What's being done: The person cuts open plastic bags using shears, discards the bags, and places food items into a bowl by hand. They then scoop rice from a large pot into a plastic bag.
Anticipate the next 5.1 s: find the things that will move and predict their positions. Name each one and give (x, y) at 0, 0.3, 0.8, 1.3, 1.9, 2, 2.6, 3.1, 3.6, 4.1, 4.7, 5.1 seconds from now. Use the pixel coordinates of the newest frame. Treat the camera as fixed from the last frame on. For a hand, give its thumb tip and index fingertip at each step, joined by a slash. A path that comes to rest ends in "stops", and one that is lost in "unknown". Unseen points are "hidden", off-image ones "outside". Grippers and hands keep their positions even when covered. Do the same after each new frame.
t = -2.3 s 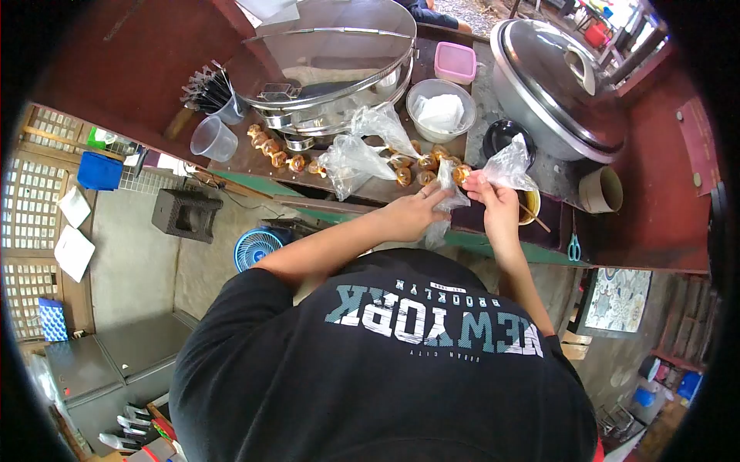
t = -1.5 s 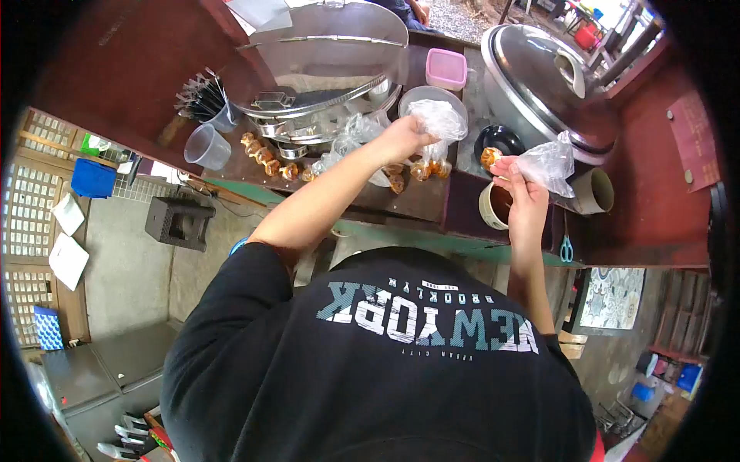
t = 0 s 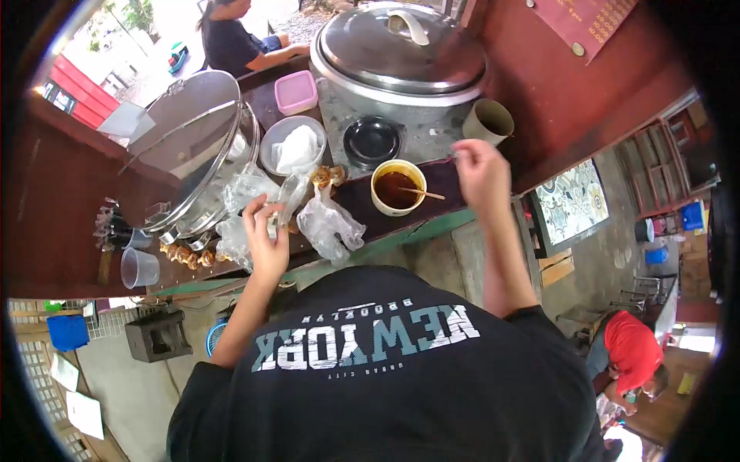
scissors with light blue handles: (479, 185) (479, 185) (483, 187) (416, 226) (362, 228) (361, 227) (369, 223) (365, 231) (356, 219) (372, 217) (363, 232) (352, 229)
knotted plastic packet of brown sauce: (321, 178) (321, 178) (318, 182) (355, 208) (358, 211) stops
knotted plastic packet of brown sauce: (336, 174) (336, 174) (336, 174) (336, 174) (336, 174) (336, 174) (334, 175) (355, 195) stops
bunch of clear plastic bag offcuts: hidden hidden hidden hidden hidden hidden hidden hidden hidden (335, 210) (324, 209) (320, 206)
left hand: (279, 225)/(278, 208) (322, 198)/(316, 189) (307, 191)/(303, 191) (345, 209)/(337, 206) (351, 212)/(344, 214) (351, 212)/(345, 212) (329, 189)/(318, 185) (338, 198)/(330, 192) (344, 199)/(336, 197) (344, 214)/(320, 220) (331, 215)/(317, 205) (325, 208)/(315, 202)
right hand: (462, 150)/(459, 147) (488, 192)/(490, 185) (490, 199)/(498, 198) (417, 239)/(419, 239) (367, 229)/(365, 242) (366, 229)/(365, 240) (370, 229)/(372, 237) (370, 231)/(370, 245) (357, 218)/(358, 232) (370, 226)/(374, 232) (367, 237)/(371, 246) (360, 229)/(361, 244)

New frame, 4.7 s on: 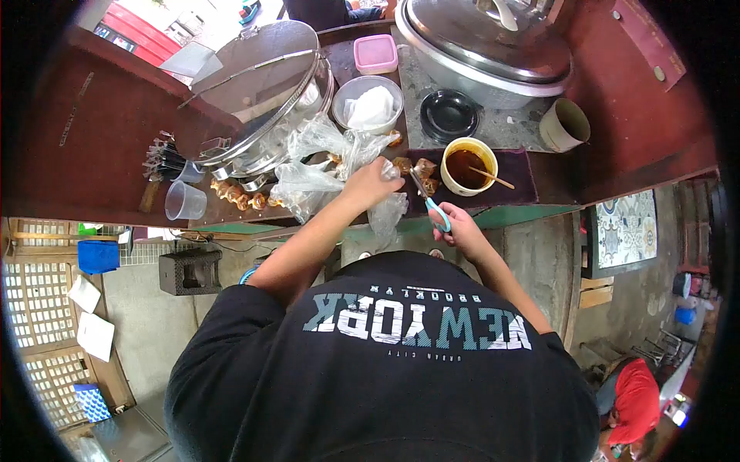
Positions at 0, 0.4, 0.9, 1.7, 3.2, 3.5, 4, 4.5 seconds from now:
scissors with light blue handles: (429, 202) (417, 198) (415, 187) (435, 176) (411, 201) (414, 194) (431, 183) (422, 191)
knotted plastic packet of brown sauce: (395, 137) (395, 137) (395, 137) (398, 136) (401, 155) stops
bunch of clear plastic bag offcuts: (390, 173) (386, 168) (392, 166) (388, 149) (387, 179) (394, 173) (371, 150) (378, 189)
left hand: (397, 180)/(384, 168) (391, 171)/(382, 164) (397, 169)/(392, 175) (396, 158)/(388, 144) (394, 185)/(387, 184) (400, 180)/(397, 179) (388, 152)/(375, 154) (389, 196)/(370, 191)
right hand: (430, 209)/(432, 220) (424, 200)/(421, 215) (420, 190)/(415, 202) (433, 185)/(431, 195) (416, 204)/(408, 216) (419, 199)/(413, 211) (428, 193)/(426, 200) (419, 203)/(422, 209)

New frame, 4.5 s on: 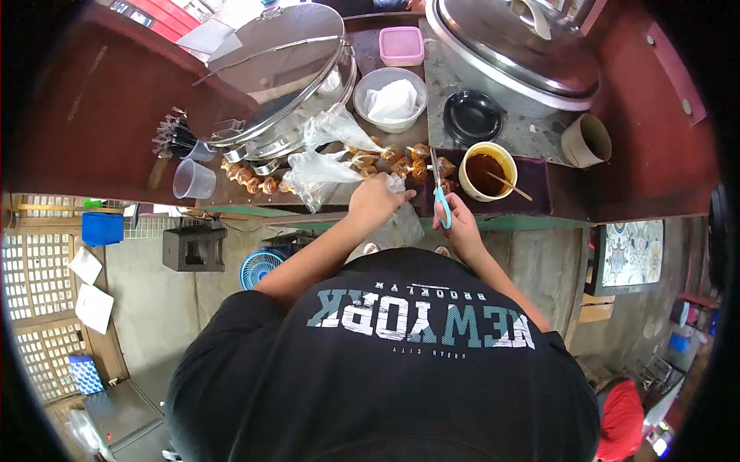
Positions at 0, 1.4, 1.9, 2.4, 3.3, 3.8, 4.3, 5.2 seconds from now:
scissors with light blue handles: (439, 193) (411, 207) (437, 185) (434, 194) (422, 173) (427, 185) (391, 210) (384, 201)
bunch of clear plastic bag offcuts: (394, 185) (376, 189) (378, 151) (388, 149) (392, 155) (314, 169) (348, 186) (350, 192)
left hand: (404, 194)/(385, 186) (389, 194)/(384, 192) (363, 153)/(367, 146) (394, 161)/(383, 143) (403, 165)/(392, 163) (321, 171)/(320, 162) (342, 196)/(344, 174) (360, 201)/(342, 177)
right hand: (435, 205)/(437, 211) (408, 217)/(417, 222) (438, 194)/(439, 205) (438, 198)/(435, 214) (425, 179)/(420, 191) (427, 193)/(429, 203) (394, 213)/(396, 224) (382, 209)/(391, 217)

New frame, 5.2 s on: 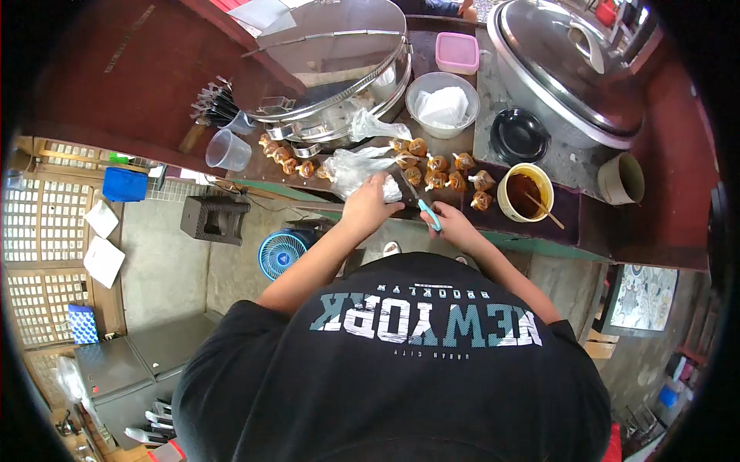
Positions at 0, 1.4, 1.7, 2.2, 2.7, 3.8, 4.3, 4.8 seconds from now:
scissors with light blue handles: (422, 204) (408, 192) (423, 185) (431, 176) (430, 173) (427, 168) (438, 166) (419, 169)
bunch of clear plastic bag offcuts: (390, 189) (380, 177) (371, 170) (388, 148) (391, 160) (391, 168) (371, 166) (376, 183)
left hand: (398, 200)/(384, 174) (378, 188)/(377, 173) (374, 186)/(374, 168) (392, 148)/(394, 130) (404, 152)/(395, 147) (413, 150)/(405, 149) (390, 140)/(392, 125) (383, 146)/(400, 144)
right hand: (420, 213)/(426, 221) (404, 200)/(419, 209) (421, 191)/(430, 205) (438, 175)/(435, 199) (439, 170)/(431, 194) (431, 169)/(426, 184) (432, 175)/(439, 187) (411, 181)/(423, 168)

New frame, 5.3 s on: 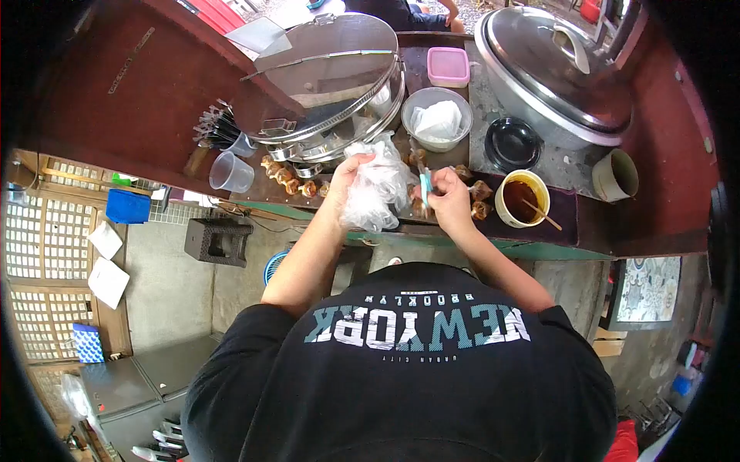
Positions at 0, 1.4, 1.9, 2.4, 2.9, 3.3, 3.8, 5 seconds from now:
scissors with light blue handles: (424, 181) (466, 184) (407, 193) (401, 181) (403, 178) (405, 181) (553, 182) (591, 307)
bunch of clear plastic bag offcuts: (376, 187) (361, 178) (357, 183) (362, 181) (367, 180) (370, 180) (336, 181) (358, 316)
left hand: (369, 157)/(387, 155) (365, 189)/(369, 170) (378, 179)/(371, 166) (374, 173)/(376, 170) (379, 172)/(381, 164) (381, 172)/(382, 162) (343, 151)/(330, 163) (375, 297)/(361, 289)
right hand: (421, 192)/(431, 182) (455, 196)/(466, 195) (408, 191)/(419, 210) (396, 179)/(411, 196) (400, 181)/(412, 194) (399, 183)/(412, 194) (546, 195)/(546, 194) (501, 330)/(509, 255)

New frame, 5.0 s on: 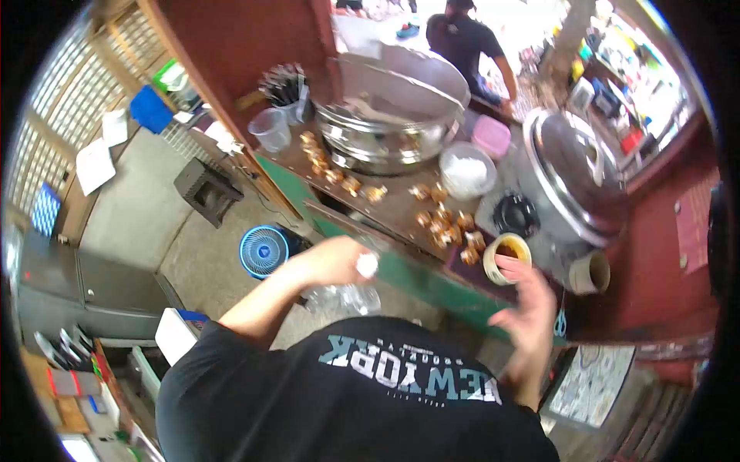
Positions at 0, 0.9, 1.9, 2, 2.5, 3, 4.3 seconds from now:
bunch of clear plastic bag offcuts: (347, 291) (249, 338) outside outside (229, 446) (243, 433) hidden
left hand: (370, 280)/(359, 269) (246, 337)/(236, 337) outside (210, 461)/(201, 459) (229, 445)/(229, 446) (242, 431)/(241, 433) (230, 427)/(231, 425)
right hand: (486, 323)/(506, 268) (252, 335)/(244, 341) outside outside (257, 435)/(257, 432) (260, 426)/(261, 424) (282, 439)/(286, 440)

